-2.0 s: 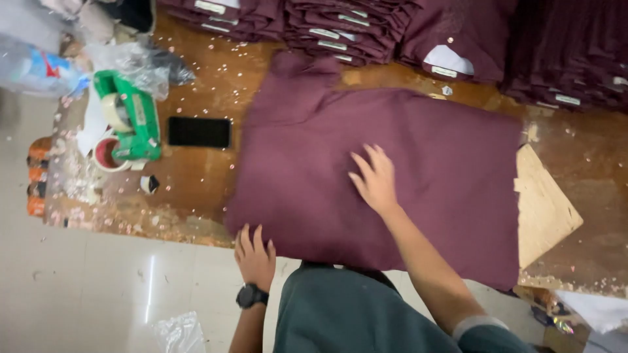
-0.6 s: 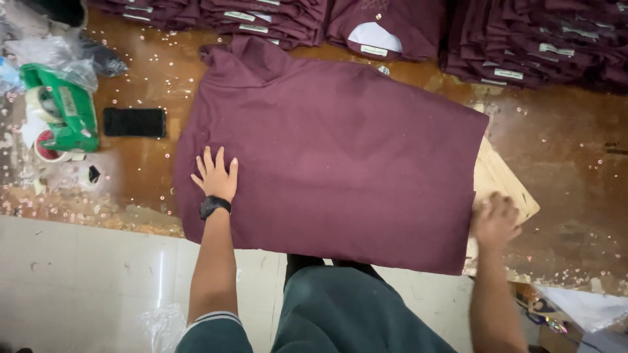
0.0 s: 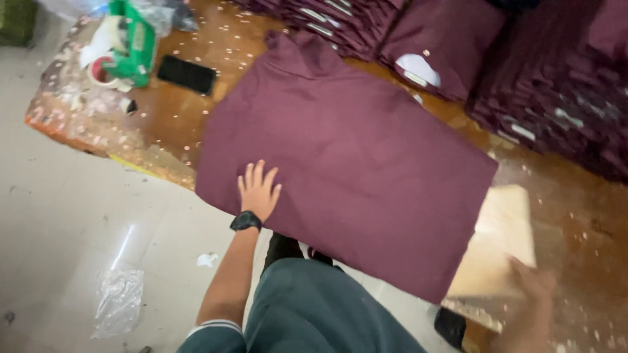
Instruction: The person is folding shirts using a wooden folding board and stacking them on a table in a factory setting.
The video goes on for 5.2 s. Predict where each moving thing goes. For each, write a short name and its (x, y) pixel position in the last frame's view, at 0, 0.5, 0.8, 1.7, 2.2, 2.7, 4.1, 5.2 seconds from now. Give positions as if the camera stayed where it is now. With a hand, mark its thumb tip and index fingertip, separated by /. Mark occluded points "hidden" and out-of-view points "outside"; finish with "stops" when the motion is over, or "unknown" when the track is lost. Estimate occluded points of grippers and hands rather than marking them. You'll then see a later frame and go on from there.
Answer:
maroon shirt: (343, 172) (321, 160) (323, 142) (323, 142) (333, 165) (334, 176) (351, 144) (337, 163)
wooden folding board: (496, 243) (503, 217) (272, 169) (215, 124) stops
left hand: (278, 190)/(274, 172) (220, 180)/(214, 167) (186, 162)/(193, 156) (161, 164)/(163, 163) (210, 227)/(210, 219) (206, 159)/(196, 143) (286, 153)/(288, 142) (233, 141)/(229, 135)
right hand: (517, 263)/(526, 275) (516, 200)/(528, 203) (313, 145)/(325, 144) (387, 290)/(391, 300) (368, 274)/(363, 260) (444, 289)/(443, 296) (458, 215)/(477, 222) (428, 241)/(438, 237)

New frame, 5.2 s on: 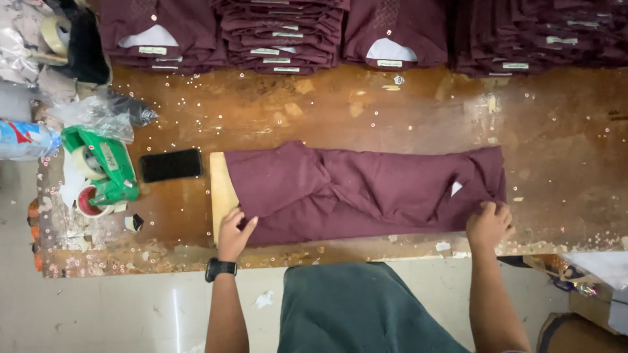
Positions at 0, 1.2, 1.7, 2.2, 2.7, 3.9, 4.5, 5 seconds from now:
maroon shirt: (365, 194) (360, 197) (355, 195) (355, 189) (356, 187) (351, 183) (338, 182) (320, 187)
left hand: (256, 219)/(247, 213) (325, 232)/(325, 212) (370, 217)/(361, 205) (410, 204)/(400, 187) (412, 230)/(400, 220) (466, 228)/(457, 209) (502, 225)/(505, 206) (401, 231)/(402, 231)
right hand: (475, 215)/(481, 207) (353, 215)/(356, 197) (513, 192)/(529, 183) (493, 151)/(487, 148) (498, 143)/(495, 143) (514, 166)/(519, 151) (491, 150)/(493, 141) (437, 169)/(429, 163)

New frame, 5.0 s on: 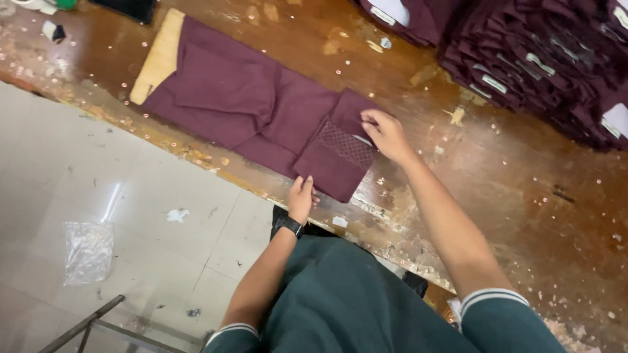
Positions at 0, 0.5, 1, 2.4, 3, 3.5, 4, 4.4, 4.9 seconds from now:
maroon shirt: (265, 106) (263, 107) (269, 112) (255, 119) (252, 124) (237, 121) (214, 106) stops
wooden folding board: (160, 57) (160, 57) (160, 57) hidden hidden hidden (132, 38) (107, 42) (88, 56)
left hand: (310, 178)/(313, 181) (321, 159)/(313, 145) (328, 153)/(331, 144) (317, 216)/(309, 202) (306, 205)/(300, 197) (267, 179)/(270, 172) (245, 173)/(239, 152) (244, 174)/(239, 156) (235, 174)/(232, 159)
right hand: (367, 124)/(362, 114) (377, 145)/(375, 137) (359, 146)/(357, 143) (329, 198)/(324, 191) (326, 202)/(323, 198) (294, 181)/(294, 179) (257, 169)/(257, 165) (261, 169)/(260, 164) (261, 157)/(258, 155)

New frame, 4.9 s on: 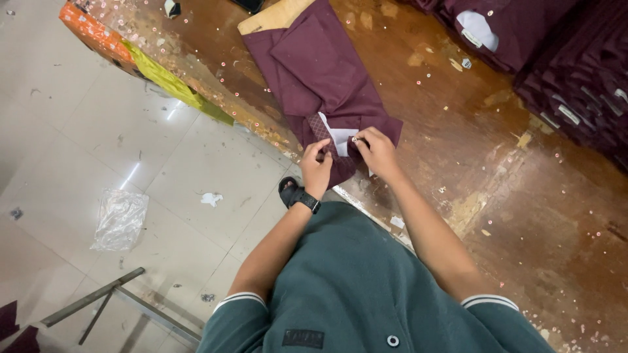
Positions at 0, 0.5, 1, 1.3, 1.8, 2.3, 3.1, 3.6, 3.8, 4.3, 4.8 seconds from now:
left hand: (329, 154)/(329, 139) (333, 164)/(332, 142) (334, 158)/(327, 144) (334, 160)/(328, 150) (335, 160)/(331, 154) (341, 162)/(336, 157) (343, 162)/(336, 158) (340, 162)/(337, 161) (332, 159)/(325, 153) (332, 157)/(330, 154) (336, 154)/(332, 149)
right hand: (357, 142)/(355, 139) (357, 137)/(355, 134) (348, 160)/(347, 155) (349, 157)/(347, 151) (350, 157)/(347, 152) (348, 159)/(346, 153) (347, 156)/(345, 153) (350, 154)/(349, 151) (350, 154)/(348, 150) (352, 149)/(350, 145) (350, 153)/(346, 150)

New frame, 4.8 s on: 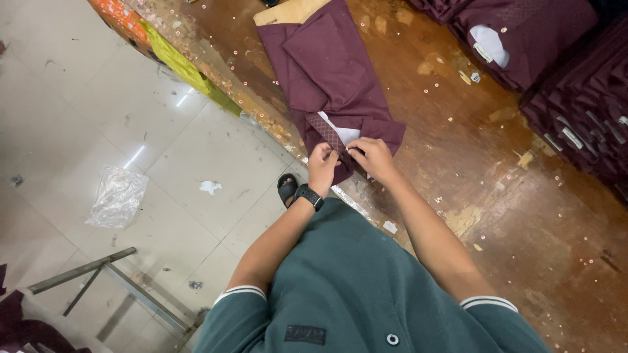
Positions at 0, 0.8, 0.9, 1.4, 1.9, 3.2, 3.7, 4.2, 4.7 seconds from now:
maroon shirt: (332, 86) (329, 88) (328, 87) (330, 90) (330, 88) (334, 92) (342, 95) (340, 98) (338, 101)
left hand: (336, 151)/(332, 147) (340, 149)/(339, 149) (339, 150)/(337, 150) (342, 153)/(341, 152) (344, 155)/(342, 155) (321, 163)/(317, 159) (336, 166)/(317, 157) (339, 177)/(324, 159) (340, 181)/(333, 168)
right hand: (350, 151)/(346, 148) (345, 155)/(341, 151) (344, 156)/(341, 151) (346, 157)/(346, 153) (348, 156)/(347, 151) (397, 163)/(401, 156) (370, 171)/(379, 164) (371, 177)/(387, 165) (382, 178)/(384, 179)

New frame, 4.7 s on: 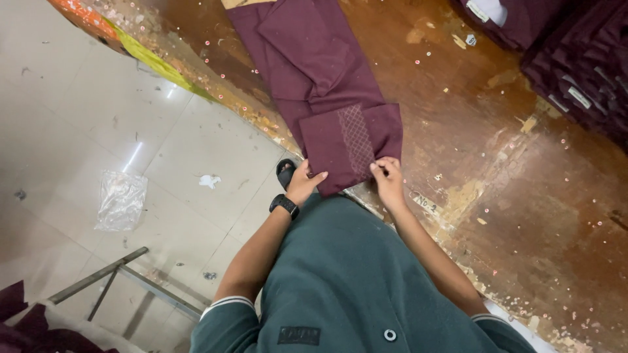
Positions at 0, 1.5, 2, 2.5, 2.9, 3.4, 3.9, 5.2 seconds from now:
maroon shirt: (319, 88) (322, 83) (334, 80) (344, 77) (334, 78) (335, 76) (335, 80) (277, 20)
wooden folding board: (245, 3) outside outside outside stops
left hand: (330, 174)/(321, 159) (326, 144)/(317, 141) (366, 123)/(361, 109) (373, 117)/(367, 116) (359, 120)/(354, 119) (366, 153)/(374, 137) (349, 185)/(350, 156) (230, 20)/(225, 31)
right hand: (372, 167)/(375, 167) (389, 110)/(394, 103) (388, 161)/(399, 146) (391, 158)/(398, 147) (396, 153)/(401, 152) (389, 152)/(396, 136) (399, 175)/(392, 159) outside

